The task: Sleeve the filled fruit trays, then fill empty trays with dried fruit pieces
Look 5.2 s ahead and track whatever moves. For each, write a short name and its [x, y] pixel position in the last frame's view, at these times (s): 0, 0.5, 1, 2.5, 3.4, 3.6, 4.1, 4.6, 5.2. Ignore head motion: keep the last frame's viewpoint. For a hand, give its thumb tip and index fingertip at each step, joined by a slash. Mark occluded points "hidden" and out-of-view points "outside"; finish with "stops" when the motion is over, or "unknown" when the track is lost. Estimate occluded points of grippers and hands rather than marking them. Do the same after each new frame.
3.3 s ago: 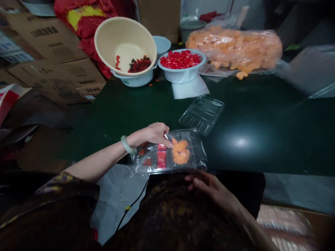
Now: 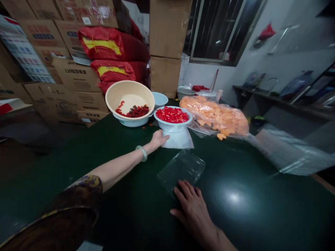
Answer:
empty clear plastic tray: [181, 173] [187, 129] [193, 88] hidden hidden hidden hidden hidden hidden
small stack of clear trays: hidden hidden hidden hidden hidden hidden [273, 144] [162, 163] [71, 185]
left hand: [169, 136]/[166, 134] [179, 145]/[174, 135] [173, 153]/[180, 142] [177, 132]/[176, 127] unknown

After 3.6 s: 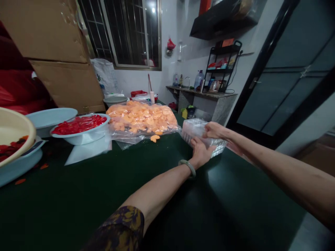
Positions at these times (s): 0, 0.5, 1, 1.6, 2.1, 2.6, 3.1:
left hand: [216, 147]/[195, 138] [162, 143]/[165, 140] unknown
right hand: [204, 134]/[207, 134] [172, 171]/[170, 168] unknown

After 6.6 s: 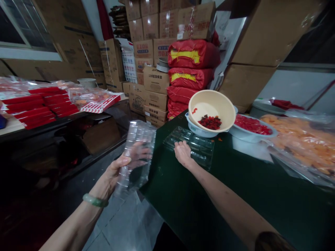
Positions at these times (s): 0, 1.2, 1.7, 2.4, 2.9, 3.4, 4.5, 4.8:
small stack of clear trays: [136, 158] [112, 166] [114, 175] [174, 205] [133, 173] [202, 238] [200, 190] [214, 197]
empty clear plastic tray: hidden [159, 173] [153, 161] stops
empty clear plastic tray: hidden hidden hidden hidden [179, 181] [168, 174] stops
left hand: [131, 157]/[143, 141] [105, 170]/[120, 152] [108, 182]/[121, 155] [177, 205]/[178, 170] [125, 182]/[138, 154] [208, 222]/[211, 191] [199, 186]/[202, 166] [220, 191]/[215, 173]
right hand: [175, 147]/[175, 147] [167, 173]/[171, 179] [171, 168]/[173, 173] [175, 210]/[181, 222] [193, 194]/[198, 197] [204, 250]/outside [246, 171]/[256, 172] [251, 169]/[259, 175]

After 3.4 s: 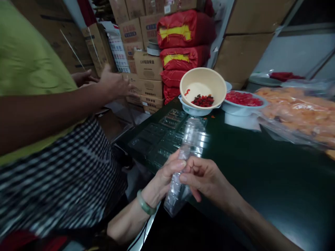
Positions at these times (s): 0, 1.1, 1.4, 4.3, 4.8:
small stack of clear trays: [181, 174] [186, 152] [197, 155] hidden hidden
empty clear plastic tray: hidden [215, 138] [205, 132] stops
left hand: [183, 163]/[192, 148] [183, 147]/[190, 136] [200, 148]/[200, 140] unknown
right hand: [179, 178]/[190, 181] [234, 139]/[242, 139] [234, 135]/[240, 139] [298, 179]/[297, 179] outside

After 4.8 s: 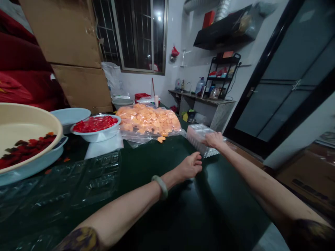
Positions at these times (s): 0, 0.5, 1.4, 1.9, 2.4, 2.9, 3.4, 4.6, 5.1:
small stack of clear trays: hidden [206, 136] outside hidden hidden hidden hidden hidden hidden
left hand: [204, 171]/[202, 154] [212, 149]/[207, 141] outside/[66, 238] unknown
right hand: [202, 141]/[207, 140] [205, 133]/[209, 139] outside/[105, 249] unknown

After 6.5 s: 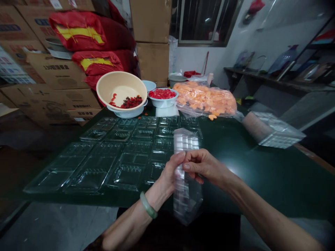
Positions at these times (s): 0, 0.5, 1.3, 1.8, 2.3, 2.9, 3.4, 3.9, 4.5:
small stack of clear trays: [187, 175] [191, 173] [194, 176] [176, 163] [159, 156] [184, 143] [289, 167] [287, 178] [287, 178]
empty clear plastic tray: hidden hidden hidden [222, 167] [195, 161] hidden hidden hidden hidden
empty clear plastic tray: hidden hidden hidden hidden hidden [243, 164] outside [269, 153] [215, 133]
empty clear plastic tray: hidden hidden hidden hidden hidden hidden hidden [260, 156] [189, 173]
left hand: [183, 152]/[193, 175] [187, 150]/[197, 175] [189, 151]/[200, 177] [163, 142]/[180, 142] [143, 133]/[162, 133] [180, 122]/[193, 125] [328, 193]/[292, 160] unknown
right hand: [182, 166]/[190, 170] [187, 164]/[193, 170] [191, 164]/[195, 170] [228, 152]/[231, 163] [206, 157]/[213, 159] [257, 151]/[258, 157] outside [276, 143]/[280, 155] [224, 131]/[225, 134]

